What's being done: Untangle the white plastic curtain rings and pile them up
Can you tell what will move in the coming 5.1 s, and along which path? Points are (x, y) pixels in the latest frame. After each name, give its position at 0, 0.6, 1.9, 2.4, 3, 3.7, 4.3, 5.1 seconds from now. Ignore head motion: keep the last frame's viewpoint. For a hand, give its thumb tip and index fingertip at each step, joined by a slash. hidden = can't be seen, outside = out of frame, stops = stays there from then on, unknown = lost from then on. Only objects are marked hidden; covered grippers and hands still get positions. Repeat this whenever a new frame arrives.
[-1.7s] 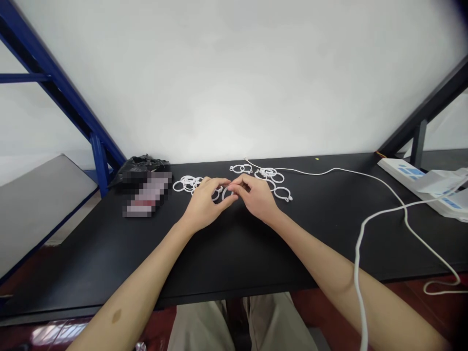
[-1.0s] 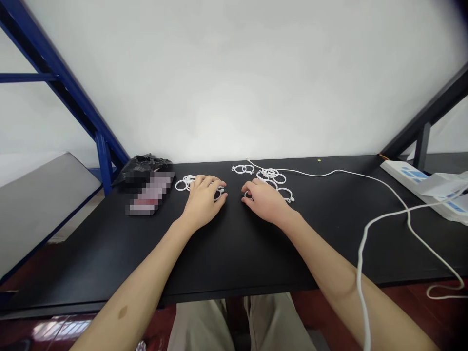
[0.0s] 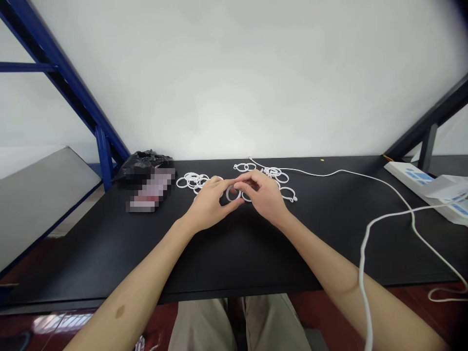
white plastic curtain ring: hidden hidden (230, 182) (233, 192) (216, 183) hidden hidden hidden
white plastic curtain ring: hidden hidden hidden hidden (261, 177) (227, 179) (232, 189) hidden
left hand: (241, 200)/(240, 187) (241, 200)/(240, 190) (233, 186)/(231, 175) (238, 197)/(235, 185) (217, 186)/(215, 171) (231, 185)/(231, 174) (236, 191)/(236, 179) (231, 186)/(226, 174)
right hand: (236, 183)/(235, 183) (235, 183)/(237, 189) (232, 191)/(231, 195) (236, 185)/(233, 189) (255, 176)/(258, 177) (232, 190)/(230, 193) (236, 183)/(231, 180) (237, 179)/(239, 183)

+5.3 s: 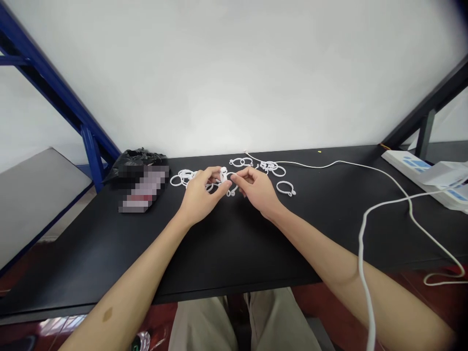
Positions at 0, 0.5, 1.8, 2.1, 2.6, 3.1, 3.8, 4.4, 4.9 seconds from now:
white plastic curtain ring: (232, 182) (236, 171) (250, 181) (245, 183) (231, 182) (229, 183) (210, 170) hidden hidden
white plastic curtain ring: (272, 203) (272, 203) (272, 203) (272, 203) (272, 203) (272, 203) (272, 203) (239, 195) (230, 183)
left hand: (228, 182)/(224, 171) (227, 181)/(223, 170) (206, 177)/(200, 159) (219, 183)/(219, 174) (226, 187)/(227, 185) (229, 192)/(227, 194) (215, 179)/(211, 181) (239, 208)/(241, 200) (227, 186)/(230, 189)
right hand: (232, 175)/(235, 181) (240, 167)/(244, 172) (247, 175)/(249, 176) (243, 185)/(244, 188) (232, 181)/(231, 178) (230, 177)/(229, 175) (247, 168)/(251, 175) (242, 169)/(241, 180) (236, 171)/(234, 173)

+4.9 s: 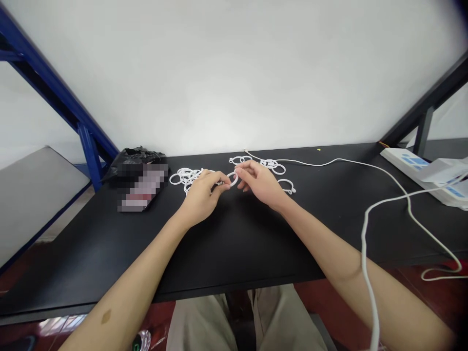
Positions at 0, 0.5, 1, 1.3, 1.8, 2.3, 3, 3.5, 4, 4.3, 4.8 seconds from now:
white plastic curtain ring: (231, 180) (234, 183) (215, 176) hidden hidden hidden hidden hidden hidden hidden hidden
tangled bunch of white curtain rings: (268, 165) (268, 165) (262, 165) (259, 165) (243, 173) (231, 177) (229, 177) (218, 180) (216, 175) hidden hidden
white plastic curtain ring: hidden hidden hidden hidden hidden hidden hidden hidden (224, 169) (221, 167) (216, 163)
left hand: (227, 184)/(231, 187) (234, 188)/(234, 192) (221, 181)/(219, 185) (223, 188)/(218, 181) (224, 185)/(224, 183) (227, 184)/(228, 185) (226, 181)/(228, 175) (212, 170)/(215, 172) (208, 164)/(211, 171) (216, 173)/(219, 176) (222, 177)/(223, 175)
right hand: (237, 169)/(235, 171) (235, 169)/(235, 175) (248, 168)/(252, 165) (257, 175)/(262, 165) (251, 170)/(247, 168) (234, 177)/(228, 168) (238, 169)/(233, 170) (232, 180)/(227, 182) (233, 181)/(225, 174) (222, 187)/(224, 194) (234, 171)/(230, 176)

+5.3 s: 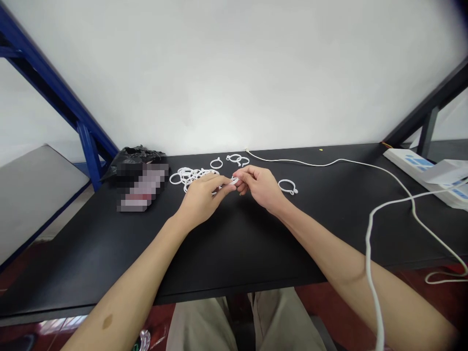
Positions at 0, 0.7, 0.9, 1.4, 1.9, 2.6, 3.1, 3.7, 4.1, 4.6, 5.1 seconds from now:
white plastic curtain ring: (231, 182) (218, 182) hidden hidden hidden hidden hidden hidden hidden hidden hidden
white plastic curtain ring: hidden (237, 178) (229, 173) (225, 180) (226, 184) (214, 176) hidden hidden hidden hidden hidden
white plastic curtain ring: (256, 175) (256, 175) (256, 175) (256, 175) (255, 175) (254, 176) (225, 175) (230, 181) (229, 185) hidden hidden
white plastic curtain ring: (287, 185) (287, 185) (287, 185) (287, 185) (287, 185) (287, 185) (287, 185) (287, 185) (287, 185) (265, 182) (249, 180)
left hand: (233, 187)/(232, 188) (223, 183)/(223, 178) (226, 179)/(225, 177) (219, 175)/(225, 178) (230, 190)/(236, 172) (218, 179)/(216, 162) (228, 178)/(225, 167) (230, 187)/(235, 169) (233, 188)/(236, 177) (220, 181)/(219, 166) (222, 184)/(222, 171)
right hand: (237, 172)/(234, 177) (242, 183)/(240, 186) (235, 180)/(232, 181) (227, 184)/(223, 176) (234, 177)/(231, 180) (253, 179)/(256, 177) (231, 179)/(228, 181) (227, 183)/(228, 174) (230, 181)/(233, 184) (255, 171)/(266, 168) (245, 182)/(241, 176)

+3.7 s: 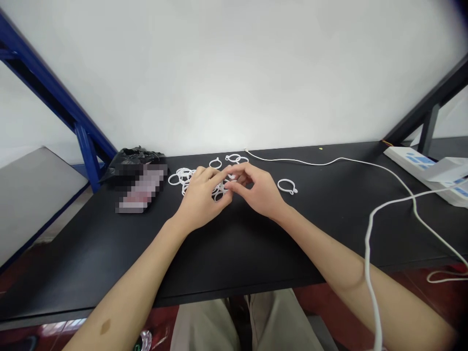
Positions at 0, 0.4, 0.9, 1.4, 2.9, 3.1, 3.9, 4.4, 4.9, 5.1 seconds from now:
white plastic curtain ring: (286, 185) (286, 185) (263, 182) (248, 180) (230, 187) (229, 187) hidden hidden hidden hidden
white plastic curtain ring: (242, 160) (242, 160) (242, 160) (242, 160) (242, 160) (242, 160) (248, 169) (228, 177) (230, 185) (228, 185)
left hand: (229, 188)/(234, 170) (232, 189)/(235, 177) (219, 182)/(217, 167) (221, 184)/(221, 171) (231, 193)/(231, 180) (233, 194)/(233, 181) (220, 185)/(220, 173) (228, 185)/(229, 168) (233, 195)/(236, 177) (232, 194)/(236, 180)
right hand: (226, 184)/(227, 175) (229, 182)/(232, 185) (254, 171)/(265, 168) (244, 182)/(241, 176) (227, 187)/(227, 184) (230, 184)/(231, 189) (242, 177)/(246, 174) (230, 173)/(231, 179) (228, 177)/(230, 182) (226, 182)/(229, 181)

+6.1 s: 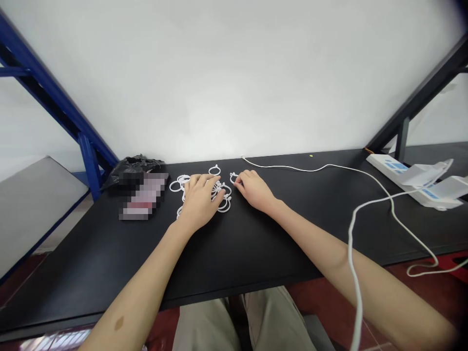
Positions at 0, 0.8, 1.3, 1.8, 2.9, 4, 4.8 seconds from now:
white plastic curtain ring: (236, 179) (234, 192) (233, 196) (230, 187) hidden hidden hidden
left hand: (223, 189)/(221, 178) (231, 199)/(233, 178) (236, 200)/(236, 187) (217, 187)/(217, 179) (218, 188)/(212, 171) (201, 178)/(203, 178) (209, 194)/(215, 193)
right hand: (236, 183)/(237, 185) (228, 197)/(228, 188) (230, 193)/(233, 197) (234, 188)/(234, 187) (234, 193)/(230, 187) (250, 184)/(251, 180) unknown

